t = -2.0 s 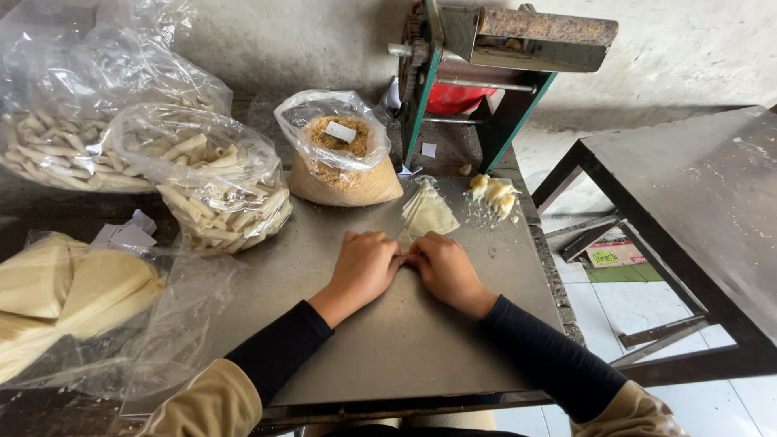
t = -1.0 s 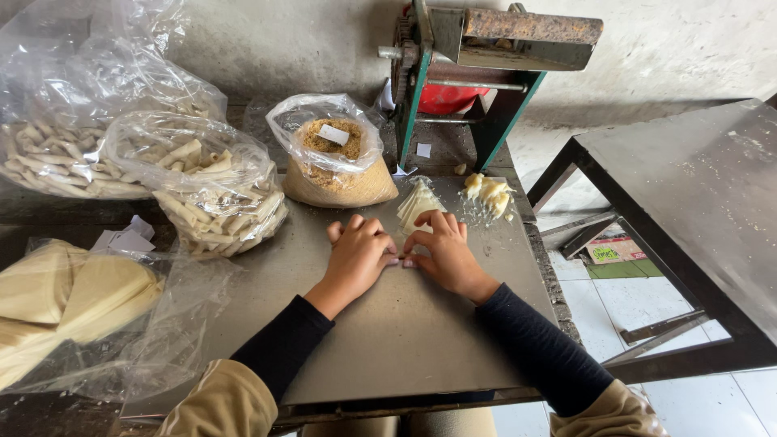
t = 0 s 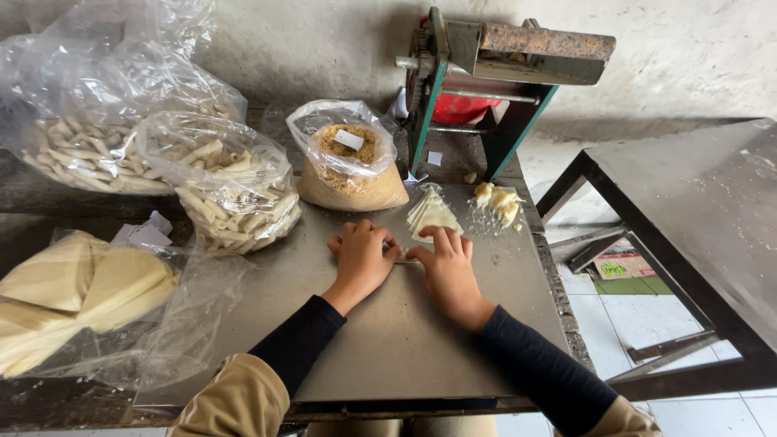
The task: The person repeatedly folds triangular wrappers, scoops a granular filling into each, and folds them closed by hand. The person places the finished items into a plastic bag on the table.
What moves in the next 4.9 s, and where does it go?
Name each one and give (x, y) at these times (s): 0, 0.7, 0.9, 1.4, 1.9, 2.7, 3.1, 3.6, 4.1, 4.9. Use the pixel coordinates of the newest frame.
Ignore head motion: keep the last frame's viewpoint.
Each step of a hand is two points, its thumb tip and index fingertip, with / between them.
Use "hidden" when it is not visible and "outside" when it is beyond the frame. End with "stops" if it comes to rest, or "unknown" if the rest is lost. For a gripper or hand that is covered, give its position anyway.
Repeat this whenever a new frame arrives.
white paper scoop: (348, 140) (348, 140) (348, 140) (348, 140) (348, 140) (348, 140) (341, 139) (338, 137) (349, 130) (404, 263)
pale pastry wrapper: (404, 260) (320, 212) (291, 196) (205, 147) stops
left hand: (399, 250)/(391, 248) (355, 203)/(355, 196) (217, 137)/(207, 124) (459, 252)/(473, 222) (408, 224)/(409, 220) (388, 240)/(388, 242) (397, 264)/(385, 251) (383, 258)/(380, 254) (383, 264)/(377, 266) (378, 275)/(375, 268)
right hand: (430, 263)/(410, 255) (450, 239)/(426, 202) (458, 237)/(436, 199) (435, 237)/(430, 217) (425, 235)/(424, 227) (403, 248)/(400, 238) (354, 148)/(368, 140) (355, 130)/(355, 129) (360, 127)/(360, 124) (412, 257)/(409, 252)

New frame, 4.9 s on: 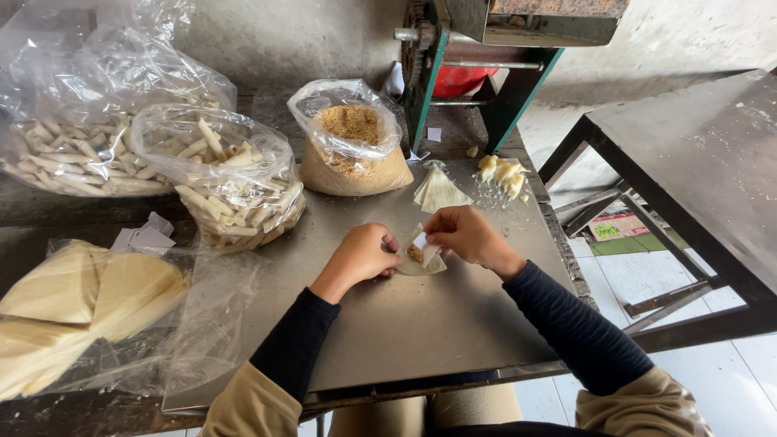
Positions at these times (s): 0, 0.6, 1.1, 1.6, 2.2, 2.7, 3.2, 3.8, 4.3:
white paper scoop: (422, 245) (429, 253) (368, 108) (343, 123) stops
pale pastry wrapper: (420, 259) (418, 253) (419, 255) (422, 250) (422, 249) (419, 250) (417, 243) (417, 250) (418, 240)
left hand: (398, 259)/(393, 252) (399, 260)/(394, 253) (402, 242)/(400, 247) (410, 251)/(406, 248) (413, 256)/(408, 252) (413, 254)/(408, 249) (411, 270)/(407, 255) (414, 253)/(408, 247) (410, 253)/(402, 248)
right hand: (430, 238)/(426, 233) (442, 249)/(431, 241) (383, 104)/(387, 96) (444, 246)/(450, 236) (441, 264)/(451, 257) (432, 260)/(432, 250) (420, 263)/(415, 254) (418, 255)/(425, 250) (421, 249)/(425, 243)

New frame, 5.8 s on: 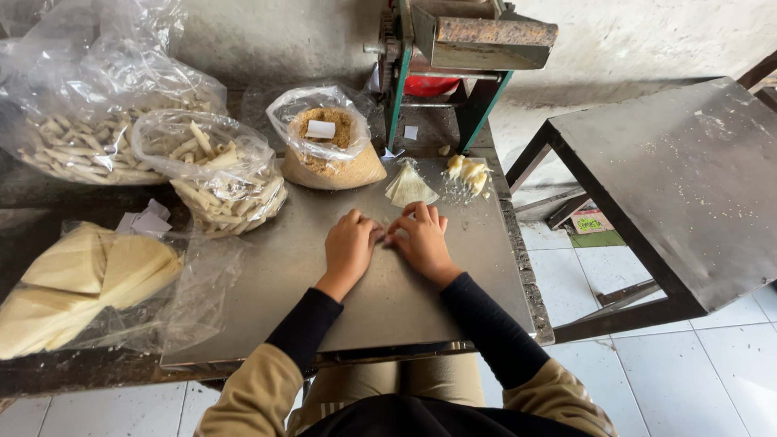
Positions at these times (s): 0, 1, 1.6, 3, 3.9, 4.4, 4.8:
pale pastry wrapper: (385, 237) (386, 226) (387, 226) (208, 154) stops
pale pastry wrapper: hidden hidden hidden hidden (392, 184) (390, 215) (392, 219)
left hand: (382, 232)/(376, 230) (380, 208)/(374, 206) (381, 227)/(376, 221) (388, 201)/(387, 195) (380, 201)/(383, 215) (385, 209)/(375, 225) (380, 232)/(372, 217)
right hand: (390, 240)/(392, 232) (392, 211)/(396, 206) (400, 215)/(404, 217) (396, 203)/(402, 197) (400, 195)/(400, 191) (391, 199)/(390, 194) (335, 136)/(343, 128)

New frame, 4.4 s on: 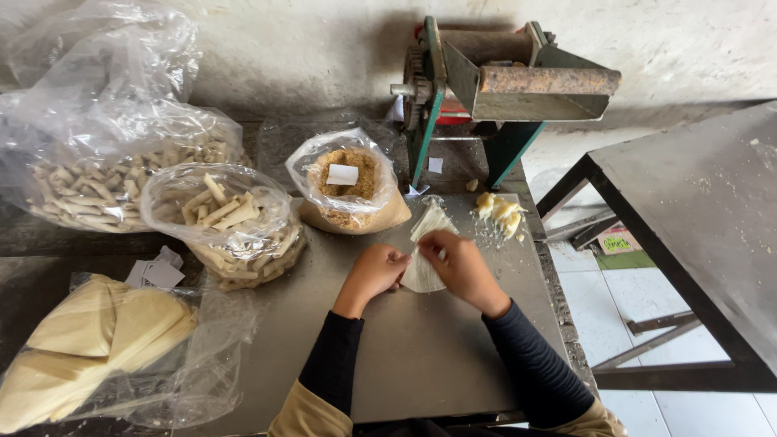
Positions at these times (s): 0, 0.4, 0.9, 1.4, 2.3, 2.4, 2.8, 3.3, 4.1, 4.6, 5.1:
white paper scoop: (342, 175) (341, 175) (329, 171) (345, 154) (352, 155) (352, 157) (342, 164) (379, 161) (418, 264) (438, 264) (354, 177)
left hand: (411, 256)/(400, 272) (405, 280)/(397, 263) (409, 274)/(399, 265) (408, 272)/(399, 263) (407, 271)/(396, 263) (406, 272)/(396, 262) (406, 272)/(397, 264) (402, 272)/(395, 266) (397, 274)/(395, 271) (400, 272)/(395, 271) (403, 262)/(402, 264)
right hand: (421, 252)/(419, 246) (357, 180)/(365, 170) (343, 164)/(343, 162) (354, 144)/(357, 139) (357, 145)/(361, 142) (357, 148)/(360, 144) (345, 154)/(347, 153) (384, 156)/(385, 152) (421, 253)/(419, 249) (438, 253)/(433, 253) (395, 185)/(399, 177)

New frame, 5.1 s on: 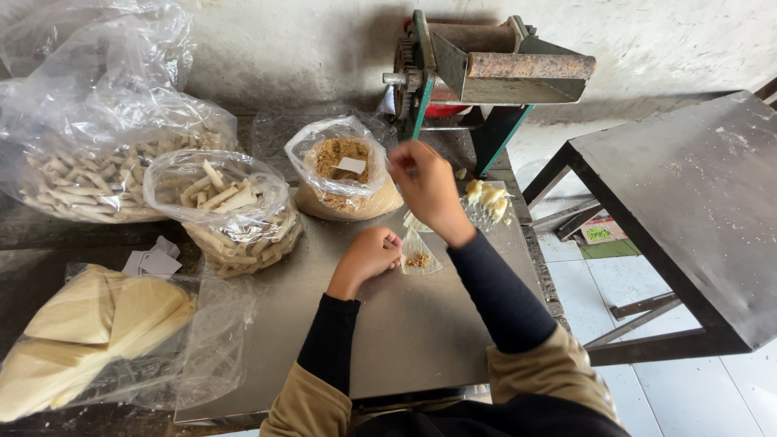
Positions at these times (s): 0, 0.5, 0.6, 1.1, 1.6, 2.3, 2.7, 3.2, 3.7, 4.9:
left hand: (400, 246)/(399, 249) (410, 259)/(403, 247) (410, 259)/(403, 246) (411, 261)/(406, 246) (410, 280)/(408, 259) (411, 250)/(407, 248) (412, 255)/(402, 247) (411, 253)/(402, 251) (409, 257)/(403, 253) (410, 262)/(406, 255)
right hand: (393, 168)/(397, 160) (435, 267)/(444, 259) (437, 267)/(447, 259) (426, 263)/(433, 252) (421, 269)/(418, 258) (416, 255)/(420, 255) (416, 256)/(424, 244) (417, 251)/(421, 249) (422, 262)/(424, 251) (422, 262)/(425, 253)

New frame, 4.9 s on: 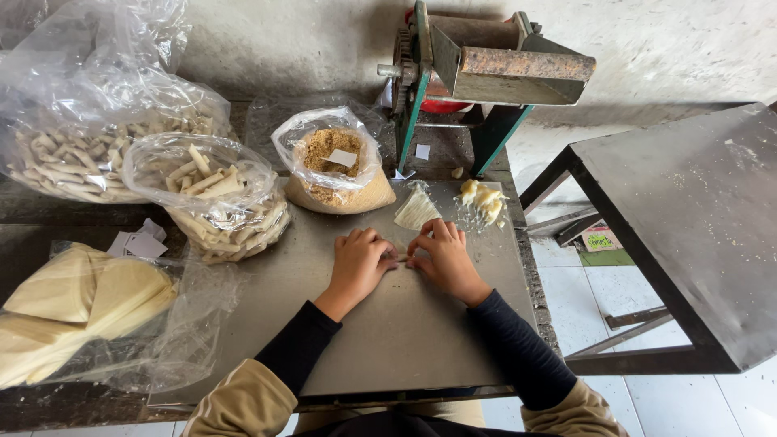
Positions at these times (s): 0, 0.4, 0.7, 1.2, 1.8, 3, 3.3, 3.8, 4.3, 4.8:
white paper scoop: (342, 158) (342, 158) (342, 158) (342, 158) (342, 158) (338, 158) (331, 135) (333, 139) (358, 137) (412, 234)
pale pastry wrapper: (402, 259) (399, 259) (394, 258) (393, 234) hidden hidden hidden hidden hidden hidden
left hand: (397, 264)/(394, 257) (393, 257)/(387, 256) (387, 245)/(387, 242) (394, 234)/(387, 232) (365, 221)/(371, 216) (390, 257)/(380, 239) (385, 251)/(380, 236) (383, 251)/(378, 238) (379, 254)/(376, 243) (373, 256)/(374, 256)
right hand: (410, 265)/(413, 256) (409, 258)/(406, 251) (420, 269)/(405, 246) (449, 256)/(432, 213) (405, 230)/(413, 210) (343, 164)/(359, 160) (340, 135)/(348, 130) (338, 128)/(336, 122) (364, 133)/(366, 129) (420, 229)/(418, 223)

